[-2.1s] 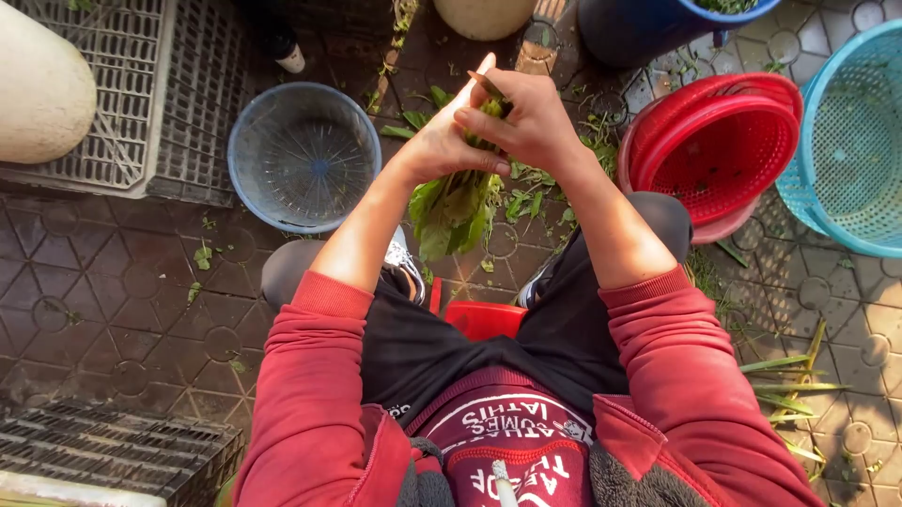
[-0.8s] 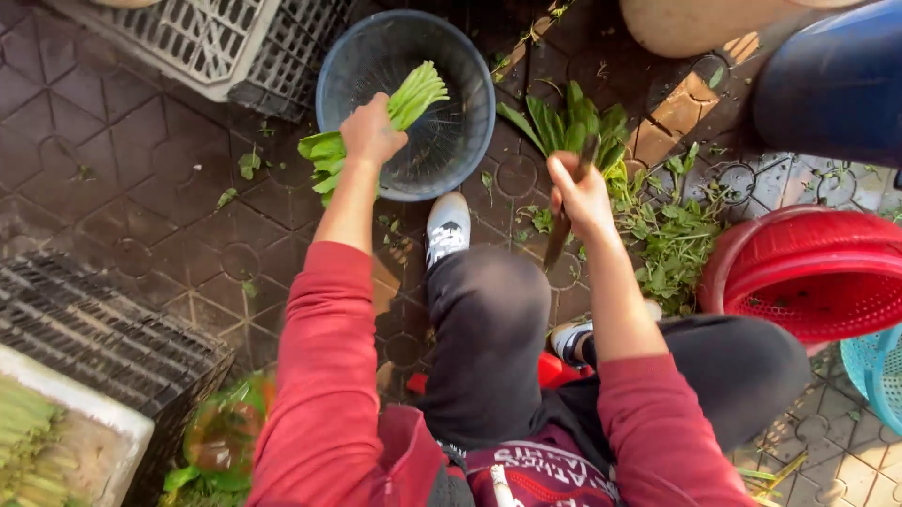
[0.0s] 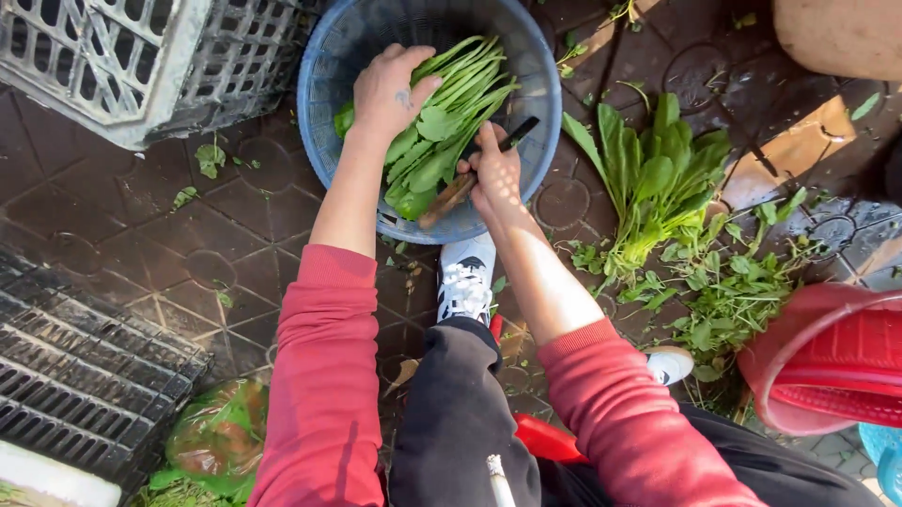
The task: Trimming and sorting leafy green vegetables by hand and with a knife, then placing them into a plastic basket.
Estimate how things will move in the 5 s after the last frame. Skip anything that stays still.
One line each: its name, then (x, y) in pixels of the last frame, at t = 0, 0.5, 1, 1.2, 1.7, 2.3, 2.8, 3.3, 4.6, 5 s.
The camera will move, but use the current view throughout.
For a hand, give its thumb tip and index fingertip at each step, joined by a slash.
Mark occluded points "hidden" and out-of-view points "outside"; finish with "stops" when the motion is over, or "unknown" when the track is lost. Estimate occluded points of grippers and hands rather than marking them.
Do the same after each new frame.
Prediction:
bunch of trimmed leafy greens: (430, 120) (424, 122) (409, 111) (416, 115) (427, 104) (430, 127) stops
knife with wooden handle: (479, 169) (469, 168) (474, 168) (484, 160) (577, 237) (631, 251) (658, 259) (805, 334) hidden hidden
bunch of long-stemmed leafy greens: hidden hidden hidden hidden hidden hidden hidden (790, 265) (887, 443) outside
left hand: (437, 74)/(432, 47) (430, 78)/(411, 56) (472, 92)/(453, 82) (494, 97)/(485, 90) (486, 100)/(465, 93) (330, 316)/(353, 314) outside/(745, 484) (780, 354)/(794, 322) (876, 451)/(888, 447) outside
right hand: (489, 123)/(485, 126) (471, 116)/(469, 129) (476, 126)/(481, 122) (476, 127)/(479, 120) (588, 199)/(557, 183) (617, 234)/(626, 236) (672, 245)/(665, 256) (805, 306)/(808, 306) (712, 272)/(696, 270) (694, 230)/(681, 233)

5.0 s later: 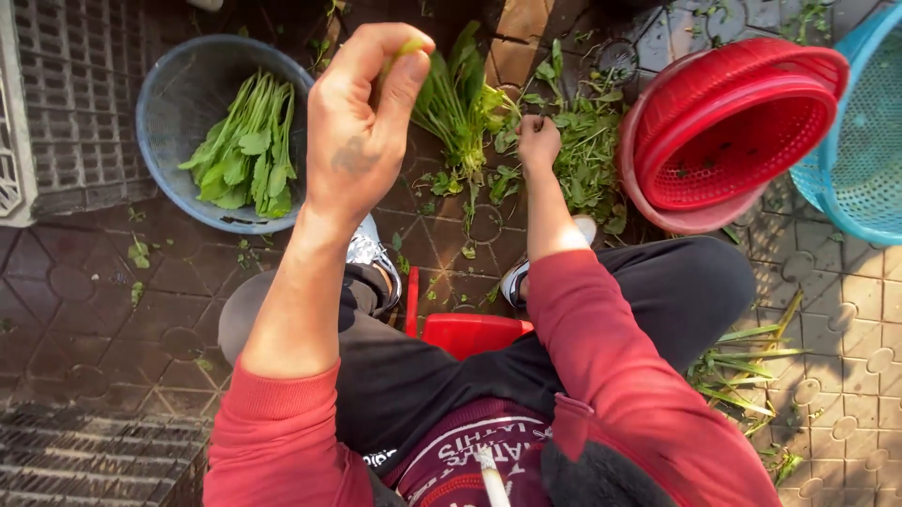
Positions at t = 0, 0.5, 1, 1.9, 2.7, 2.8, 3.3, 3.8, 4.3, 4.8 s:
knife with wooden handle: hidden (623, 159) (548, 211) (577, 164) (528, 187) (524, 186) (496, 193) (481, 196) (577, 159) (551, 216)
bunch of long-stemmed leafy greens: (411, 51) (471, 130) (477, 159) (454, 194) (486, 180) (485, 180) (398, 160) (326, 115) (399, 82) (451, 168)
left hand: (420, 56)/(428, 51) (545, 146)/(547, 129) (518, 142)/(512, 155) (507, 144)/(502, 145) (496, 121)/(514, 118) (497, 123)/(514, 123) (378, 60)/(395, 71) (275, 27)/(321, 21) (487, 120)/(505, 107) (516, 145)/(510, 169)
right hand: (529, 118)/(523, 127) (601, 130)/(590, 140) (547, 151)/(555, 112) (552, 147)/(575, 131) (500, 172)/(500, 163) (495, 173)/(497, 165) (529, 147)/(530, 145) (482, 142)/(483, 144) (544, 145)/(544, 141) (568, 155)/(549, 135)

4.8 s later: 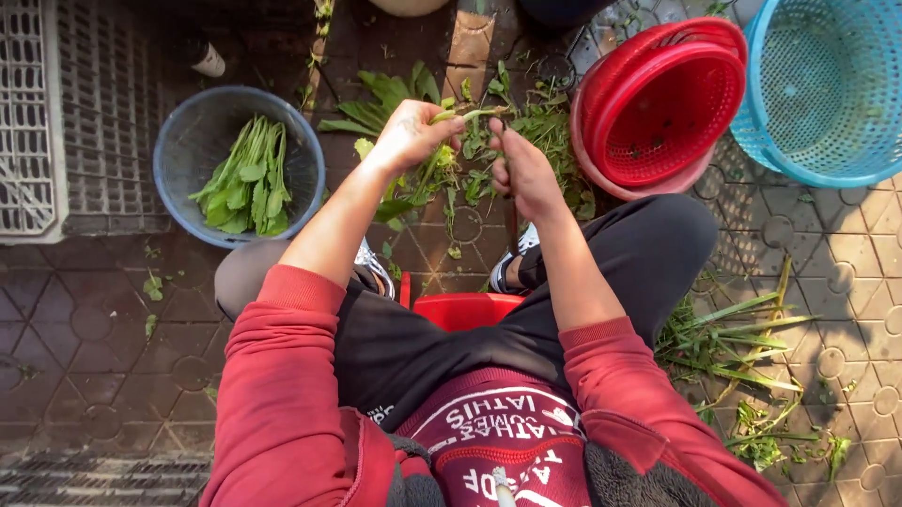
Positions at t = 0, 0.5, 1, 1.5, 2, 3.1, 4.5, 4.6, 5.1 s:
knife with wooden handle: (509, 190) (498, 197) (482, 165) (454, 160) (425, 177) (478, 181) (504, 188) (511, 189) (480, 159)
bunch of long-stemmed leafy greens: (409, 152) (426, 173) (436, 168) (415, 166) (211, 36) (193, 67) (420, 160) (424, 159) (435, 155)
left hand: (460, 124)/(459, 146) (485, 161)/(481, 176) (450, 117)/(454, 112) (408, 99)/(425, 115) outside/(188, 13) (182, 10)/(181, 7) (486, 147)/(476, 158) (484, 139)/(476, 150) (455, 103)/(461, 105)
right hand: (508, 130)/(493, 121) (510, 123)/(497, 126) (452, 145)/(455, 135) (423, 147)/(420, 137) (417, 173)/(417, 156) (452, 176)/(451, 168) (516, 114)/(502, 121) (539, 114)/(525, 132) (452, 146)/(453, 141)

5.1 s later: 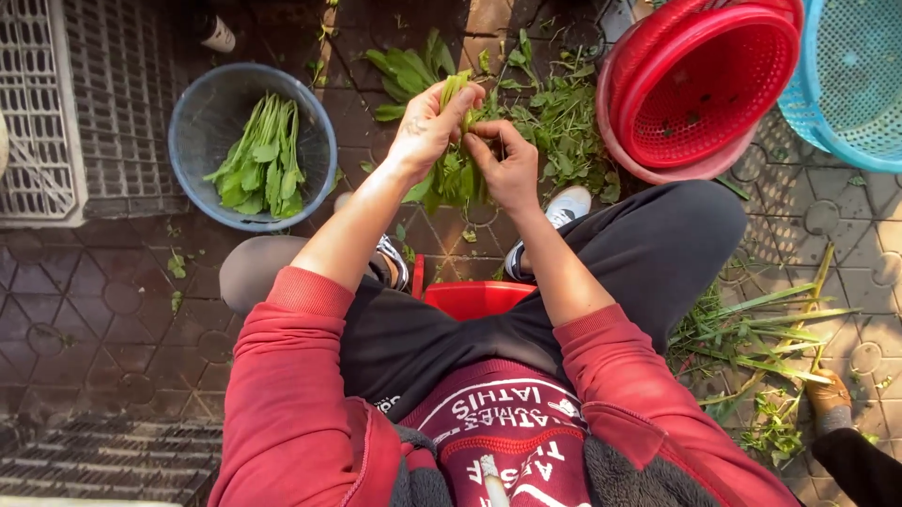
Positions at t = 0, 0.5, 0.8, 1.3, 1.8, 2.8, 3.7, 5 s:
knife with wooden handle: (499, 152) (496, 135) (495, 130) (537, 118) (536, 157) hidden (480, 158) (512, 130)
bunch of long-stemmed leafy greens: (451, 148) (309, 34) (270, 33) (336, 91) (410, 121) (336, 70) (237, 74) (458, 136)
left hand: (474, 93)/(480, 93) outside outside (424, 42)/(419, 49) (482, 93)/(480, 96) (338, 22)/(367, 39) (252, 1)/(247, 0) (487, 72)/(485, 74)
right hand: (469, 138)/(471, 133) (504, 141)/(507, 138) (486, 125)/(486, 128) (512, 64)/(512, 86) (557, 82)/(518, 90) (497, 141)/(498, 147) (450, 120)/(450, 122) (478, 120)/(490, 95)

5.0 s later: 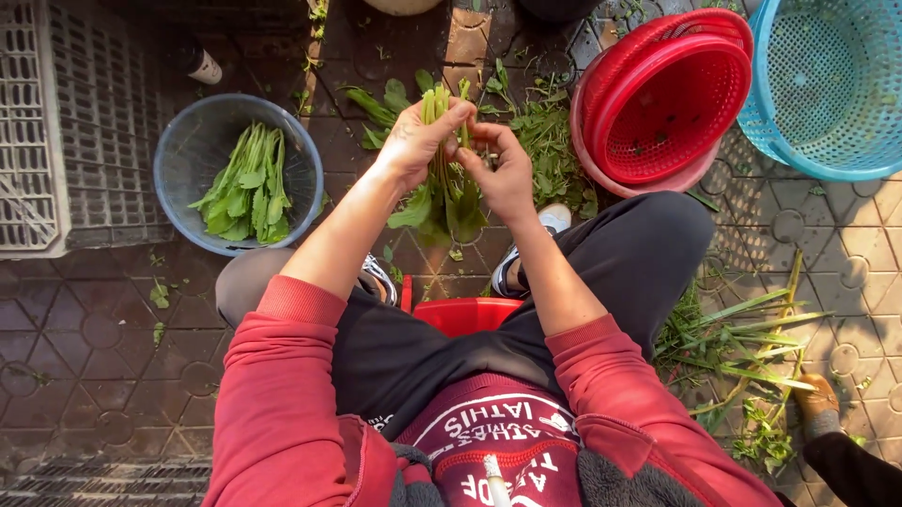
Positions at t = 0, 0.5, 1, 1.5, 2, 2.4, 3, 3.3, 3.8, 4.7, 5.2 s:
knife with wooden handle: (493, 162) (482, 208) (487, 137) (481, 90) (488, 115) (493, 136) (499, 162) (524, 161) (518, 176) (503, 166) (486, 191)
bunch of long-stemmed leafy greens: (443, 169) (419, 172) (411, 180) (339, 133) (198, 100) (186, 99) (241, 121) (375, 129) (371, 156) (422, 182) (418, 182)
left hand: (467, 109)/(466, 111) (415, 113)/(427, 131) (424, 132)/(439, 139) (337, 80)/(364, 79) (69, 79)/(99, 109) (126, 52)/(127, 32) (336, 59)/(332, 55) (463, 133)/(461, 135) (443, 145)/(439, 144) (460, 136)/(456, 144) (441, 128)/(440, 133)
right hand: (461, 153)/(471, 130) (465, 122)/(448, 125) (466, 135)/(464, 102) (453, 84)/(462, 85) (439, 165)/(442, 165) (461, 171)/(477, 162) (476, 137)/(476, 149) (489, 144)/(502, 159) (483, 161)/(489, 168) (514, 108)/(503, 123) (499, 120)/(542, 87)

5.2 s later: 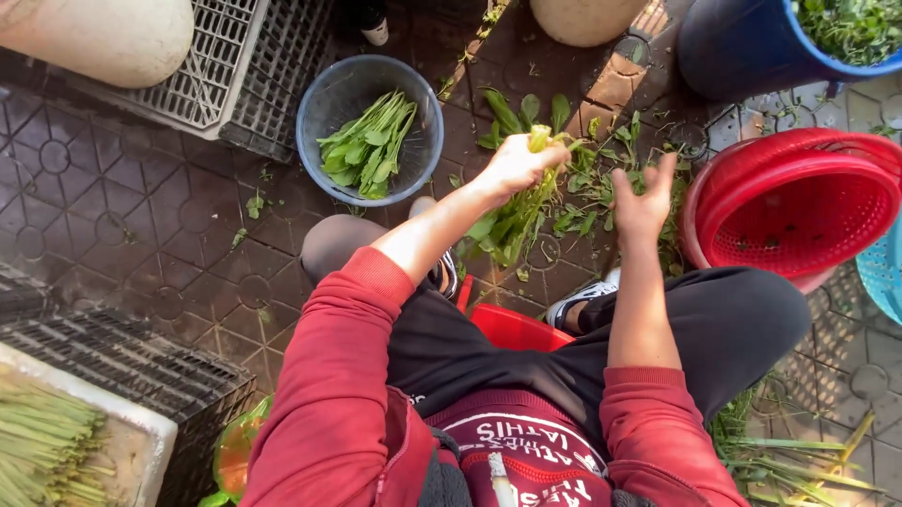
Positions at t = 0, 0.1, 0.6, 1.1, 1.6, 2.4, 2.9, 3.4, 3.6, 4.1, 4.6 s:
knife with wooden handle: (583, 227) (576, 232) (583, 203) (573, 195) (567, 190) (629, 192) (619, 200) (611, 207) (603, 207) (606, 221) (675, 164)
bunch of long-stemmed leafy greens: (524, 194) (527, 194) (528, 191) (494, 136) (443, 55) (521, 178) (466, 132) (517, 142) (526, 146) (535, 179) (540, 181)
left hand: (569, 154)/(564, 158) (566, 145)/(561, 147) (557, 128)/(569, 130) unknown
right hand: (620, 167)/(675, 151) (567, 170)/(583, 163) (558, 168)/(562, 161) (613, 166)/(617, 159) (557, 183)/(561, 192) (621, 150)/(619, 149) (591, 155)/(596, 152) (631, 159)/(629, 137) (621, 160)/(616, 140) (637, 163)/(630, 166) (646, 153)/(660, 141)

